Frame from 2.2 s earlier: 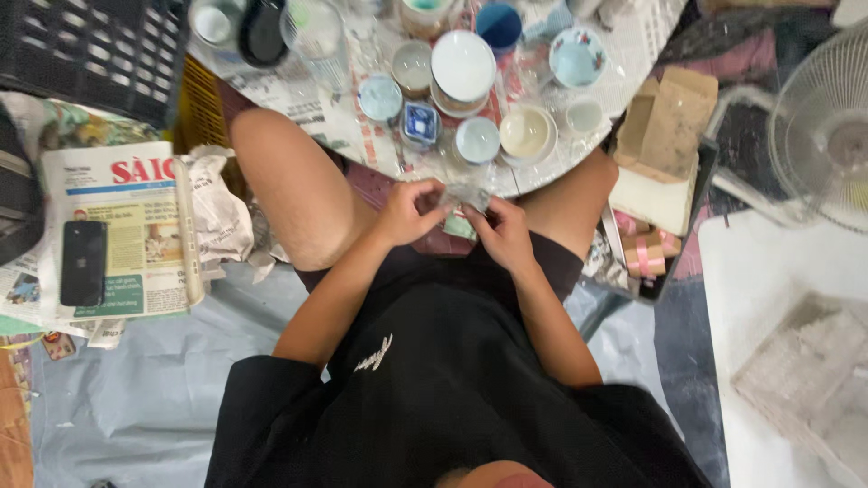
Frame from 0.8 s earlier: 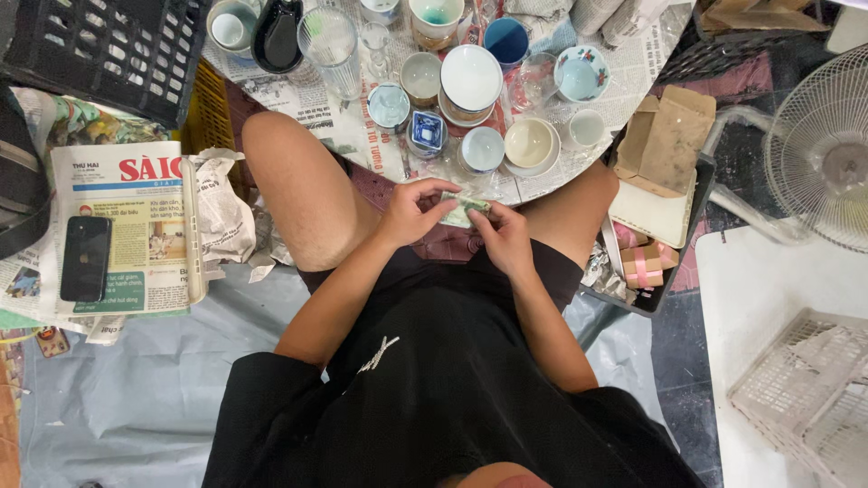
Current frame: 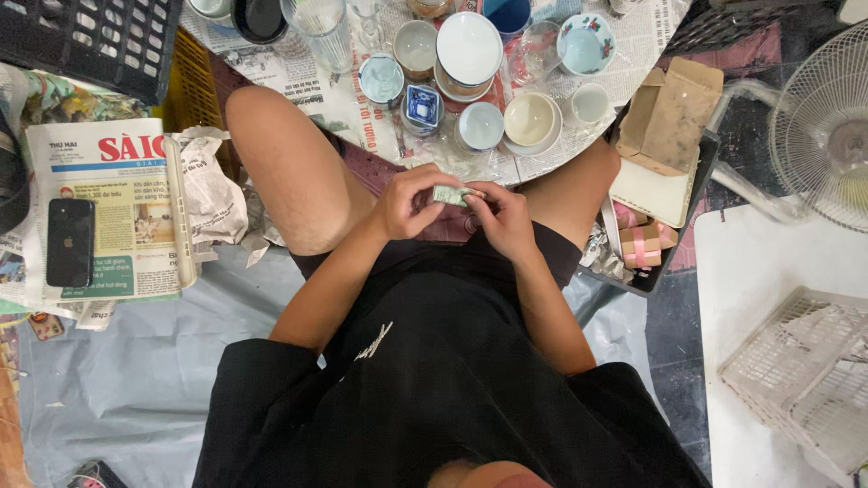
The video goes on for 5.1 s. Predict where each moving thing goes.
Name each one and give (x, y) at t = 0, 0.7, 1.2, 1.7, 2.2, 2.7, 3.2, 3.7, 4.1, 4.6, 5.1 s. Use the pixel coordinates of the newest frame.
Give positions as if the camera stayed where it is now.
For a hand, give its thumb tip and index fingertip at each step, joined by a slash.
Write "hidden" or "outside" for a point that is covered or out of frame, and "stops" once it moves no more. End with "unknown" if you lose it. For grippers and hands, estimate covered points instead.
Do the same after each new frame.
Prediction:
small folded green newspaper piece: (453, 195) (327, 144) hidden hidden hidden hidden hidden hidden hidden hidden hidden
newspaper sheet with green colour photo: outside outside outside outside outside outside outside outside (448, 148) (458, 194) (448, 278)
left hand: (438, 201)/(454, 186) (300, 148)/(302, 132) unknown
right hand: (469, 199)/(464, 187) (405, 193)/(387, 150) (326, 226)/(298, 176) (338, 216)/(312, 191) (514, 62)/(508, 33) (532, 20)/outside outside outside (479, 144)/(511, 108) (470, 207)/(491, 175) (476, 253)/(479, 250)

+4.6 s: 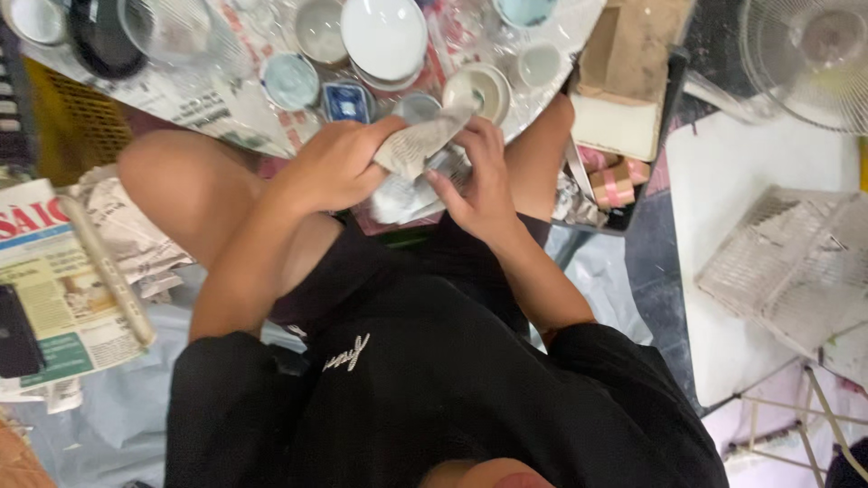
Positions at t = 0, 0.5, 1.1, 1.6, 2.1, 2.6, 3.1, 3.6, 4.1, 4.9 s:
newspaper sheet with green colour photo: (418, 165) (428, 250) (438, 242) (437, 236) (409, 228) (423, 238) (429, 240) (418, 235) (422, 232) (404, 208)
small white ceramic saucer: hidden hidden hidden hidden (427, 237) (422, 260) (429, 277) (599, 77) outside outside
left hand: (387, 164)/(403, 134) (424, 227)/(432, 213) (426, 217)/(427, 202) (418, 201)/(415, 212) (423, 176)/(441, 197) (418, 183)/(441, 202) (419, 197)/(441, 216) (408, 193)/(416, 212) (411, 201)/(431, 210) (387, 196)/(396, 192)
right hand: (434, 176)/(449, 138) (452, 218)/(455, 214) (460, 220)/(466, 206) (459, 221)/(466, 209) (442, 238)/(447, 209) (442, 244)/(448, 226) (452, 278)/(444, 268) (632, 62)/(641, 44) outside outside

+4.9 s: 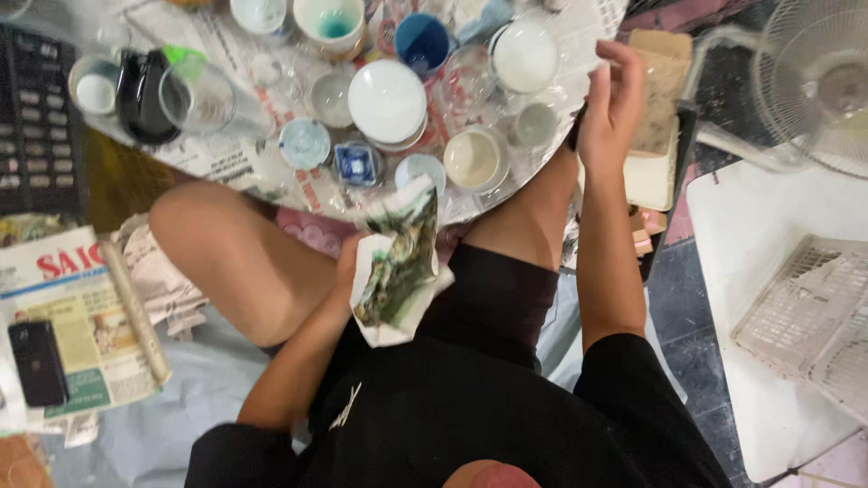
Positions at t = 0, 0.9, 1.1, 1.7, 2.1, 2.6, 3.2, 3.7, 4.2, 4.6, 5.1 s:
newspaper sheet with green colour photo: (399, 263) (383, 246) (409, 260) (421, 264) (417, 255) (408, 280) (389, 293) (410, 317) (426, 288) (430, 282) (440, 236)
left hand: (383, 250)/(391, 247) (328, 222)/(352, 193) (318, 323)/(317, 224) (358, 271)/(356, 236) (324, 250)/(336, 254) (304, 265)/(327, 258) (319, 286)/(295, 254) (399, 302)/(399, 287) (397, 289)/(399, 270) (410, 281)/(408, 258) (419, 265)/(419, 250)
right hand: (592, 68)/(598, 44) (473, 233)/(464, 230) (493, 220)/(485, 210) (493, 210)/(493, 194) (485, 217)/(488, 202) (483, 246)/(476, 227) (474, 247)/(480, 227) (450, 309)/(453, 261) (446, 262)/(455, 213) (473, 256)/(479, 199) (497, 213)/(489, 208)

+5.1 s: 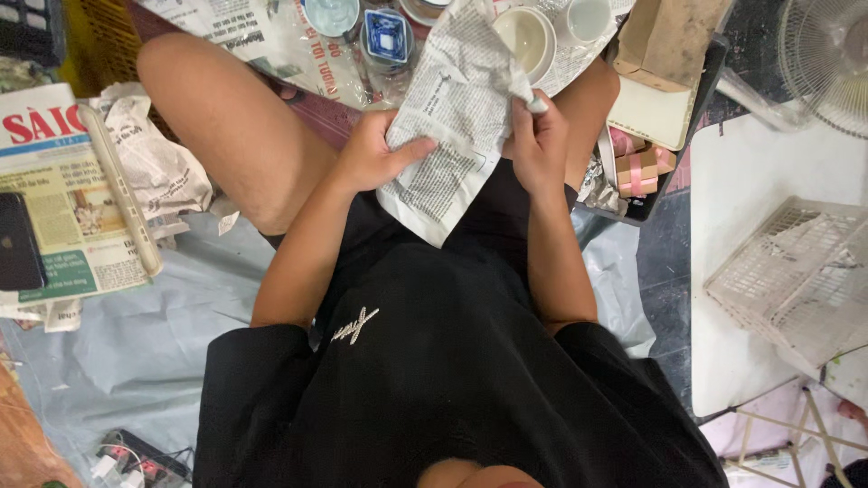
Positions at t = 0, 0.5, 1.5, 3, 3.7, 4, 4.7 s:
newspaper sheet with green colour photo: (454, 122) (458, 124) (451, 133) (456, 121) (451, 141) (455, 137) (456, 128)
left hand: (432, 146)/(432, 132) (440, 148)/(441, 132) (424, 111)/(414, 134) (431, 136)/(431, 112) (394, 124)/(407, 138) (399, 128)/(413, 139) (446, 143)/(439, 129)
right hand: (514, 105)/(506, 101) (500, 97)/(493, 95) (488, 122)/(482, 125) (480, 125)/(483, 108) (505, 146)/(483, 144) (479, 142)/(477, 125) (454, 134)/(451, 123)

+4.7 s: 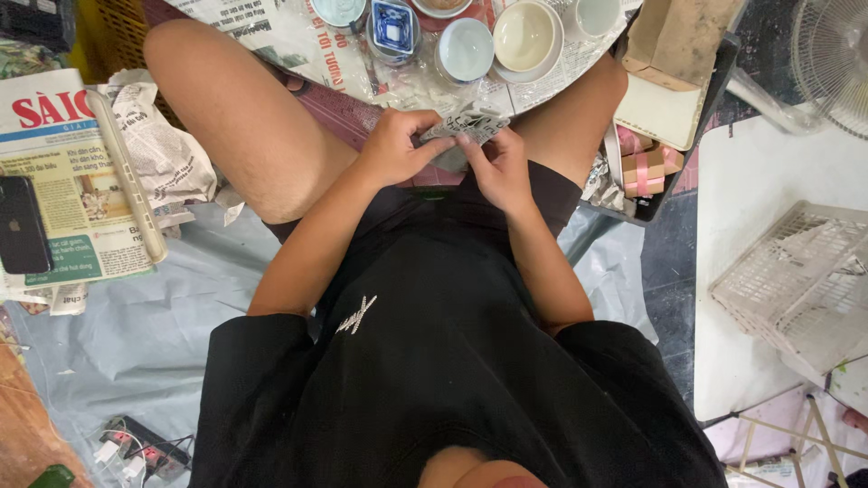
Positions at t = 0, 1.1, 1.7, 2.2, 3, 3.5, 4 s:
newspaper sheet with green colour photo: (461, 130) (445, 145) (445, 133) (448, 138) (448, 139) (451, 132) (431, 149)
left hand: (451, 144)/(445, 130) (410, 129)/(425, 138) (439, 118)/(439, 102) (444, 146)/(444, 126) (412, 134)/(448, 127) (417, 135)/(450, 131) (408, 144)/(420, 130)
right hand: (460, 136)/(457, 125) (472, 153)/(458, 131) (461, 132)/(465, 101) (470, 124)/(469, 116) (463, 153)/(452, 119) (469, 133)/(461, 122) (461, 153)/(446, 137)

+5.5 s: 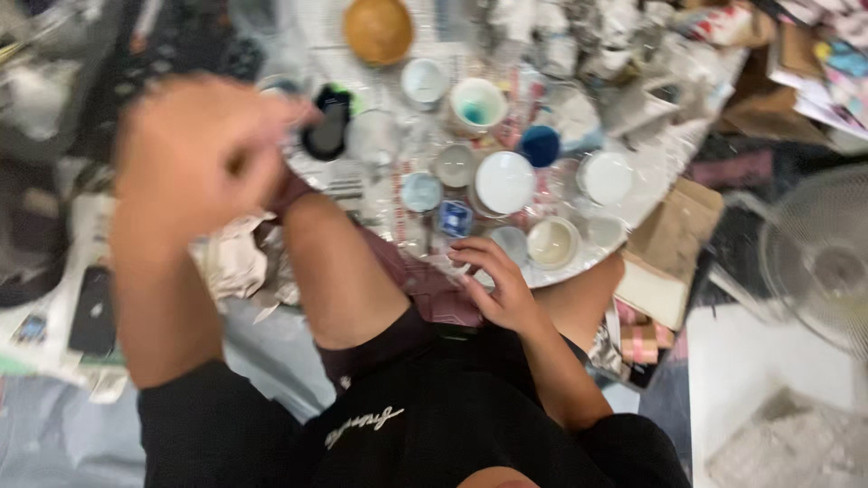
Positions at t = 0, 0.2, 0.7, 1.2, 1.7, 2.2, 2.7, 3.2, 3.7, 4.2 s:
newspaper sheet with blue headline: (514, 24) (514, 24) (514, 24) (515, 38) (518, 35) (473, 108) (473, 176) (492, 214) (515, 198) (567, 201)
left hand: (260, 140)/(286, 122) (485, 210)/(491, 198) (507, 215)/(528, 202) (495, 190)/(508, 165) (494, 186)/(505, 160) (439, 175)/(445, 136) (449, 166)/(461, 152) (462, 196)/(498, 190) (462, 172)/(495, 173) (481, 185)/(501, 191)
right hand: (464, 277)/(456, 255) (523, 246)/(518, 227) (535, 124)/(540, 90) (523, 56)/(532, 18) (544, 43)/(551, 4) (480, 170)/(500, 141) (540, 194)/(540, 173) (520, 225)/(524, 188) (564, 182)/(581, 170) (634, 179)/(659, 166)

